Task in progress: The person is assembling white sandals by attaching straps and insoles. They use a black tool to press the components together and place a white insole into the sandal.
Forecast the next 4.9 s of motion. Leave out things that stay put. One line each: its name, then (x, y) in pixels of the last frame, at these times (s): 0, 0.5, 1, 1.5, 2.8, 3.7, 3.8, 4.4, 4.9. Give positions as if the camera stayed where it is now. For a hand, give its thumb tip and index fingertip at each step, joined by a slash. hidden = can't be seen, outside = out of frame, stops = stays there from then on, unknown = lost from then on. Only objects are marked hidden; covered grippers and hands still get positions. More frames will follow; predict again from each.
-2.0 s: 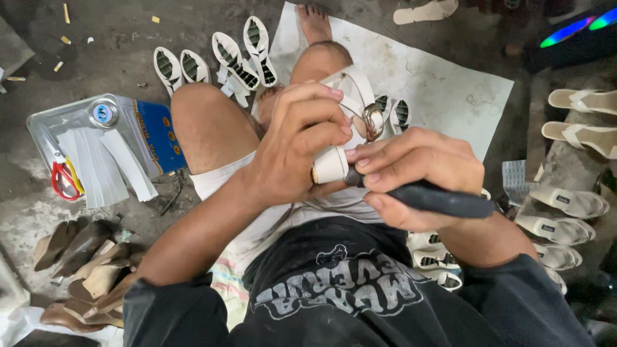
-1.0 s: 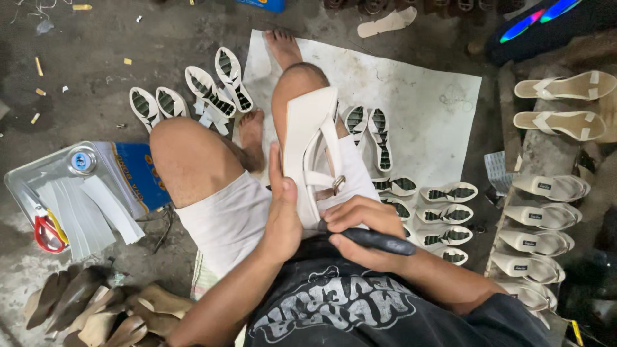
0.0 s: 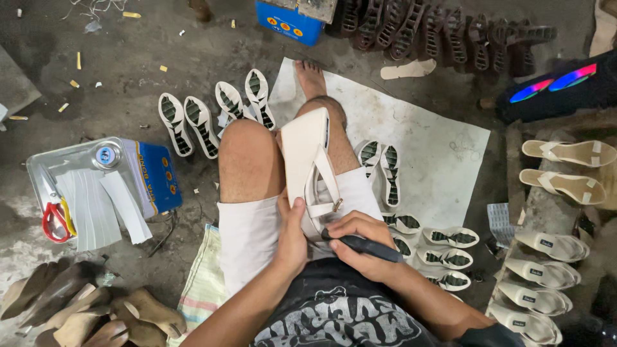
white wedge sandal with buckle strap: (310, 172) (297, 191) (301, 189) (306, 187) (310, 193) (306, 194) (305, 194) (308, 191) (310, 189)
black-handled tool: (364, 247) (380, 251) (383, 252) (382, 253) (374, 236) (367, 246) (364, 245) (368, 229) (364, 222)
left hand: (294, 199)/(295, 184) (295, 204)/(302, 191) (291, 204)/(297, 189) (295, 198)/(306, 186) (292, 196)/(305, 192) (291, 198)/(295, 187) (292, 198)/(293, 187) (299, 205)/(295, 191) (305, 204)/(296, 192)
right hand: (334, 243)/(335, 236) (350, 253)/(351, 247) (355, 255)/(355, 249) (351, 250)/(354, 244) (346, 244)/(349, 234) (341, 250)/(345, 239) (337, 249)/(341, 238) (344, 236)/(347, 226) (338, 233)/(339, 222)

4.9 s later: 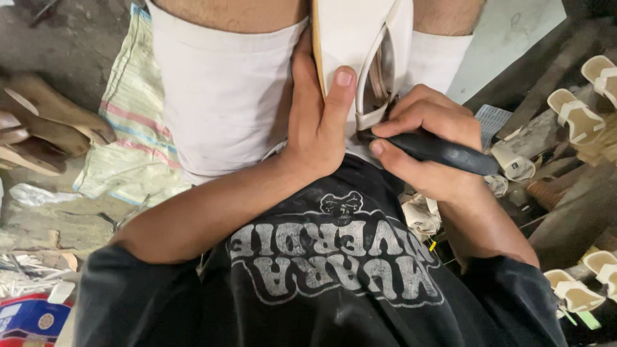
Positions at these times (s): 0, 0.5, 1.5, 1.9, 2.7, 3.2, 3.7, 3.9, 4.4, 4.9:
white wedge sandal with buckle strap: (359, 48) (370, 44) (368, 59) (368, 65) (365, 54) (365, 56) (384, 90) (379, 93) (378, 106) (350, 114)
black-handled tool: (429, 149) (450, 167) (426, 189) (422, 185) (414, 171) (425, 142) (424, 150) (421, 146) (437, 155) (420, 163)
left hand: (345, 80)/(324, 39) (372, 83)/(318, 24) (363, 178)/(316, 39) (361, 167)/(312, 47) (367, 159)/(311, 44) (370, 161)/(312, 40) (441, 14)/outside (440, 13)/outside (450, 38)/outside (433, 20)/outside
right hand: (375, 146)/(386, 131) (423, 169)/(425, 153) (392, 176)/(409, 162) (373, 170)/(389, 158) (369, 151)/(383, 138) (389, 115)/(405, 108) (396, 128)/(412, 116) (393, 128)/(407, 122) (428, 142)/(424, 124) (390, 130)/(400, 120)

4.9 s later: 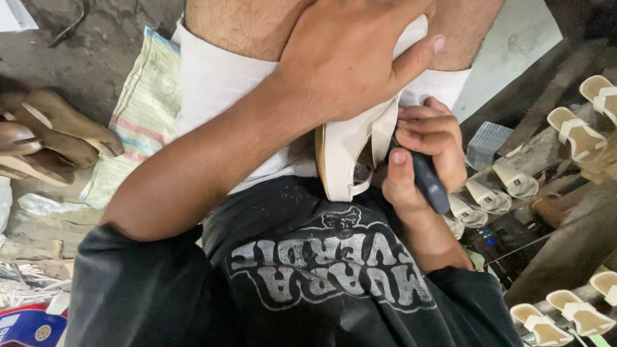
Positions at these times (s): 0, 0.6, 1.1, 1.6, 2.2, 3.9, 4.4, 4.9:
white wedge sandal with buckle strap: (355, 130) (357, 149) (355, 143) (508, 118) outside outside outside hidden
black-handled tool: (424, 175) (401, 155) (411, 157) (411, 157) (411, 157) (411, 157) (406, 166) (387, 145)
left hand: (432, 43)/(420, 13) (417, 54)/(385, 33) (420, 60)/(399, 44) outside outside outside (297, 135)/(304, 114) (318, 129)/(320, 121)
right hand: (394, 145)/(404, 135) (405, 167)/(403, 138) (403, 150)/(396, 167) (533, 102)/(526, 55) (416, 16)/(400, 18) (516, 174)/(509, 159) (435, 152)/(439, 137) (386, 157)/(401, 133)

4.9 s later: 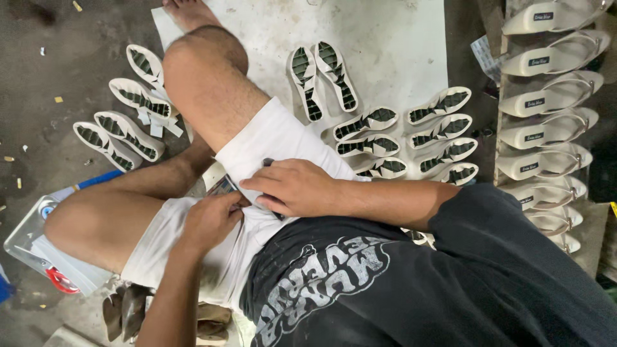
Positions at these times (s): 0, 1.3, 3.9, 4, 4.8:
black-handled tool: (272, 188) (294, 199) stops
white wedge sole with dark ribbed underside: (335, 76) (337, 71) hidden outside (89, 193)
left hand: (242, 212)/(243, 205) (152, 167)/(94, 154) outside outside (117, 187)/(107, 163)
right hand: (262, 202)/(246, 184) (347, 101)/(353, 93) unknown

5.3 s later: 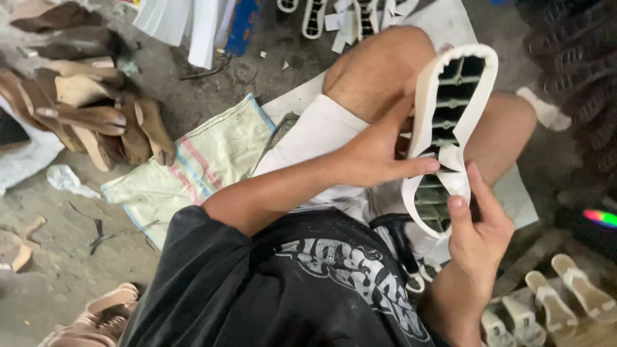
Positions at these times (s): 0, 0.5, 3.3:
white wedge sole with dark ribbed underside: (446, 140) (409, 169) (406, 84)
left hand: (436, 168)/(430, 96) (228, 36)/(213, 22) (342, 50)/(366, 33)
right hand: (451, 194)/(469, 168) (434, 196)/(446, 177) outside

